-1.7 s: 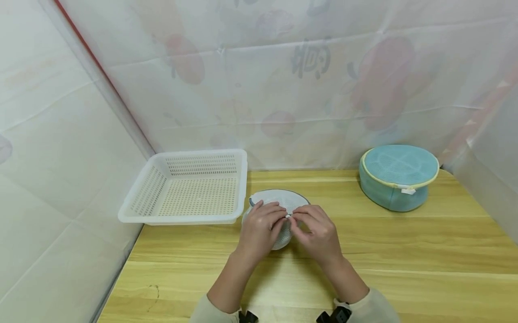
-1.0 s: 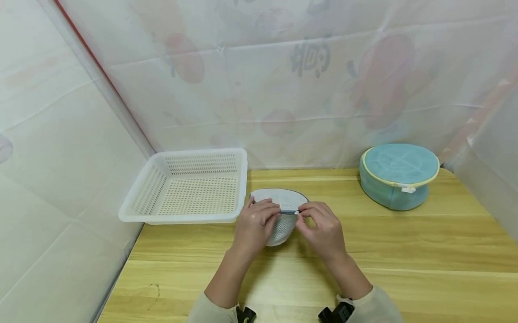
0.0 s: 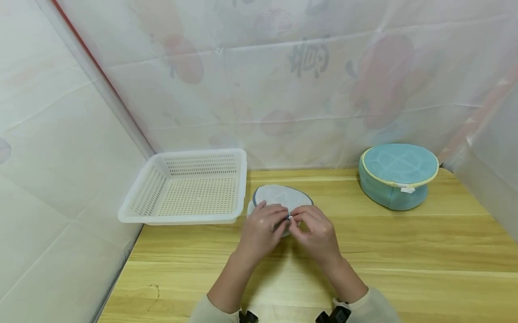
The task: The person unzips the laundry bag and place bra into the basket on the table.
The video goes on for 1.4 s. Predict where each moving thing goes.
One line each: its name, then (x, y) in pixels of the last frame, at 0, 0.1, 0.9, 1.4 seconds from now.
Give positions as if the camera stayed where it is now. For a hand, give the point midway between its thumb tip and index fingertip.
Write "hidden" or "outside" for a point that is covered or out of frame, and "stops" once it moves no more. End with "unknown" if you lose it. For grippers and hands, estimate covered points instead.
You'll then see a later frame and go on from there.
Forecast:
left hand: (295, 217) (297, 219) (278, 211) (274, 208)

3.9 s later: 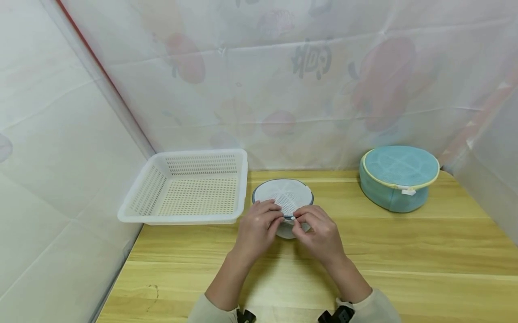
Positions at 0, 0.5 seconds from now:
left hand: (291, 219) (274, 209)

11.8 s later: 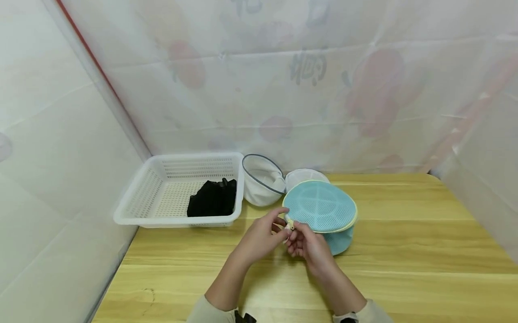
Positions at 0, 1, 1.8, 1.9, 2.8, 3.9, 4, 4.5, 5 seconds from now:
teal mesh laundry bag with yellow trim: (321, 215) (320, 215) (316, 216) (315, 217) (308, 217) stops
right hand: (300, 232) (300, 227) (305, 232) (306, 232) (308, 235) (303, 231) (302, 229) (301, 227) (310, 225)

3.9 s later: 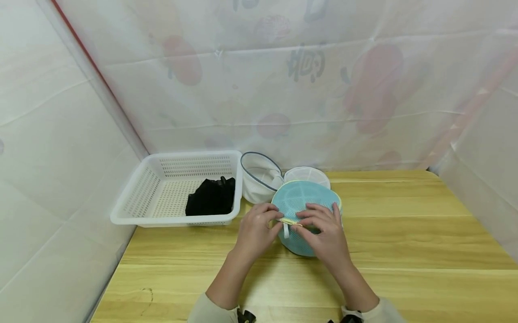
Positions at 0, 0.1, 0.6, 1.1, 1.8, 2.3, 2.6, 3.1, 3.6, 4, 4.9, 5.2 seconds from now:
teal mesh laundry bag with yellow trim: (307, 216) (307, 216) (308, 215) (304, 216) (302, 215) (299, 216) (295, 215) (295, 217) (293, 217) (292, 217) stops
left hand: (290, 221) (291, 221) (303, 225) (294, 224) (304, 227) (298, 227) (287, 221) (285, 216) (303, 230) (301, 230) (276, 215) (268, 211)
right hand: (302, 230) (301, 228) (300, 226) (309, 224) (303, 225) (312, 222) (325, 214) (311, 221) (301, 226) (299, 224) (328, 212) (323, 215)

